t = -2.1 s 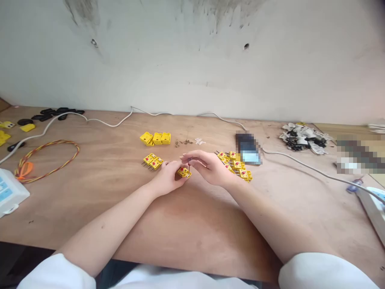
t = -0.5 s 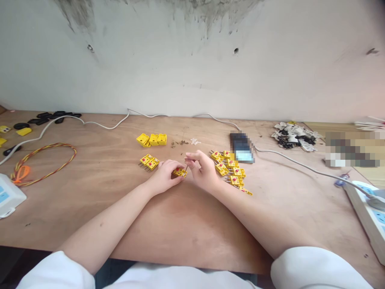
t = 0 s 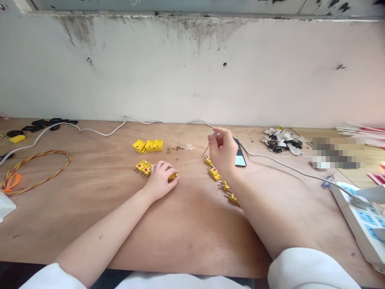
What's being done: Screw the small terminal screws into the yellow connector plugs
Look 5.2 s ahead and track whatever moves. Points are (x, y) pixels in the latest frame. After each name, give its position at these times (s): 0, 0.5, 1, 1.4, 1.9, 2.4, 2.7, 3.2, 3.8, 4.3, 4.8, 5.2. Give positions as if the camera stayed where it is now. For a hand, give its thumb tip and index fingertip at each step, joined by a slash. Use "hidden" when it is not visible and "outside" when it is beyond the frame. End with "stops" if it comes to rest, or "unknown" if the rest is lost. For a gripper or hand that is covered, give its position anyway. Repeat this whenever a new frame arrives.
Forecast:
small screwdriver: (208, 147) (203, 150) (198, 153) (176, 173) (186, 165) (194, 158) (189, 153) (189, 150) (187, 153) (188, 152) (191, 156) (193, 155)
yellow connector plug: (173, 177) (165, 171) (157, 168) (149, 170) (143, 171) stops
yellow connector plug: hidden hidden hidden hidden (180, 195) (172, 179) (176, 176) (179, 178) (175, 184) stops
left hand: (178, 177)/(178, 175) (167, 170)/(165, 167) (160, 166)/(153, 164) (156, 170)/(156, 161) (171, 197)/(184, 183) (175, 184)/(169, 180) (182, 182)/(173, 175) (177, 179)/(178, 178) (170, 176)/(173, 175) (169, 177)/(173, 177) (166, 173)/(170, 173) (165, 174)/(171, 174)
right hand: (213, 136)/(213, 130) (215, 142)/(214, 138) (200, 153)/(197, 152) (177, 177)/(174, 178) (170, 198)/(166, 197) (195, 158)/(192, 154) (192, 158)/(189, 154) (192, 156)/(191, 152) (190, 157)/(189, 152) (191, 156)/(191, 152) (194, 160)/(193, 154) (194, 158)/(194, 153)

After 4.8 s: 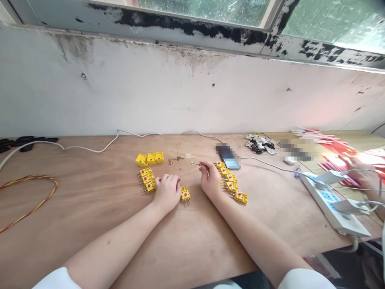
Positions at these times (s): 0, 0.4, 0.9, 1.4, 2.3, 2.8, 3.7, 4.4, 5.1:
small screwdriver: (200, 165) (201, 163) (195, 175) (197, 172) (195, 170) (194, 168) (198, 168) (196, 172) (197, 172)
left hand: (177, 184)/(181, 184) (176, 185)/(181, 184) (176, 183)/(181, 178) (174, 187)/(187, 177) (181, 181)/(181, 182) (177, 179)/(178, 179) (179, 175)/(178, 171) (181, 176)/(182, 173) (182, 178)/(184, 175)
right hand: (204, 167)/(201, 162) (203, 166)/(201, 161) (199, 175)/(196, 173) (202, 171)/(201, 167) (201, 169)/(199, 166) (197, 169)/(194, 167) (207, 170)/(204, 167) (203, 175)/(201, 170) (203, 170)/(202, 168)

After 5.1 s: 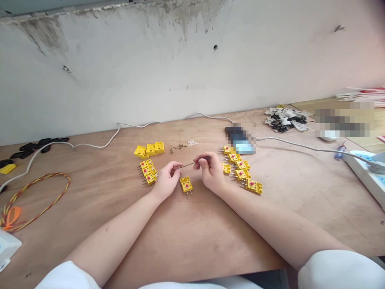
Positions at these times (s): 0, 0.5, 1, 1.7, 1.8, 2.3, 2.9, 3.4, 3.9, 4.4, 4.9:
left hand: (180, 170)/(183, 166) (181, 172)/(184, 169) (183, 174)/(186, 172) (186, 176)/(190, 173) (187, 176)/(190, 173) (185, 175)/(188, 174) (186, 175)/(186, 175) (187, 177)/(184, 179) (188, 178)/(185, 181) (187, 179)/(185, 180) (186, 180)/(184, 181)
right hand: (201, 161)/(199, 159) (197, 169)/(195, 164) (197, 170)/(200, 154) (196, 170)/(196, 156) (196, 170)/(196, 155) (196, 168)/(196, 156) (199, 165)/(201, 154) stops

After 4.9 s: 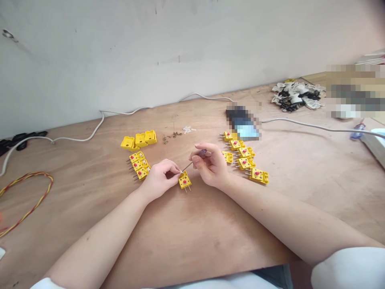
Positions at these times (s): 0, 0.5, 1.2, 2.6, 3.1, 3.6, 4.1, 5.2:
small screwdriver: (192, 161) (191, 163) (191, 170) (188, 167) stops
left hand: (180, 175)/(179, 177) (181, 177)/(180, 178) (182, 179)/(180, 180) (176, 185)/(184, 178) (178, 184)/(183, 182) (179, 183)/(183, 182) stops
right hand: (195, 160)/(196, 148) (194, 165)/(192, 150) (194, 172)/(188, 156) (193, 168)/(188, 151) (193, 170)/(187, 157) (190, 168)/(186, 158) (193, 169)/(187, 155) (193, 169)/(187, 159)

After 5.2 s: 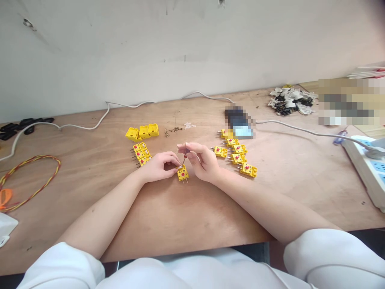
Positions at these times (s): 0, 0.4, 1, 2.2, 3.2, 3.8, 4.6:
small screwdriver: (185, 156) (187, 156) (183, 158) (178, 161) (180, 160) (178, 162) (179, 157)
right hand: (191, 156)/(186, 147) (186, 156)/(188, 149) (185, 158)/(182, 153) (181, 161)/(173, 157) (184, 161)/(181, 158) (181, 161)/(176, 156) (181, 154)/(178, 151)

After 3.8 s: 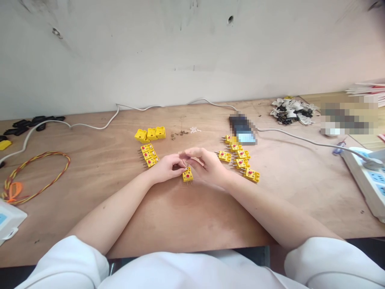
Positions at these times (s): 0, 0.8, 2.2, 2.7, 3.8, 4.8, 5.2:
small screwdriver: (188, 162) (188, 158) (188, 158) (186, 161) (191, 155) (202, 145) (200, 144)
yellow connector plug: (188, 175) (187, 174) (186, 175) (185, 176) (185, 174) (184, 168) (186, 167)
left hand: (186, 170)/(186, 171) (186, 170)/(184, 172) (185, 170)/(183, 172) (185, 172)/(186, 171) (186, 183)/(185, 171) (190, 169)/(187, 166) (193, 170)/(188, 166)
right hand: (190, 162)/(186, 156) (190, 155)/(187, 152) (186, 157)/(190, 159) (188, 161)/(180, 152) (191, 154)/(190, 143) (203, 143)/(207, 136) (203, 143)/(206, 136)

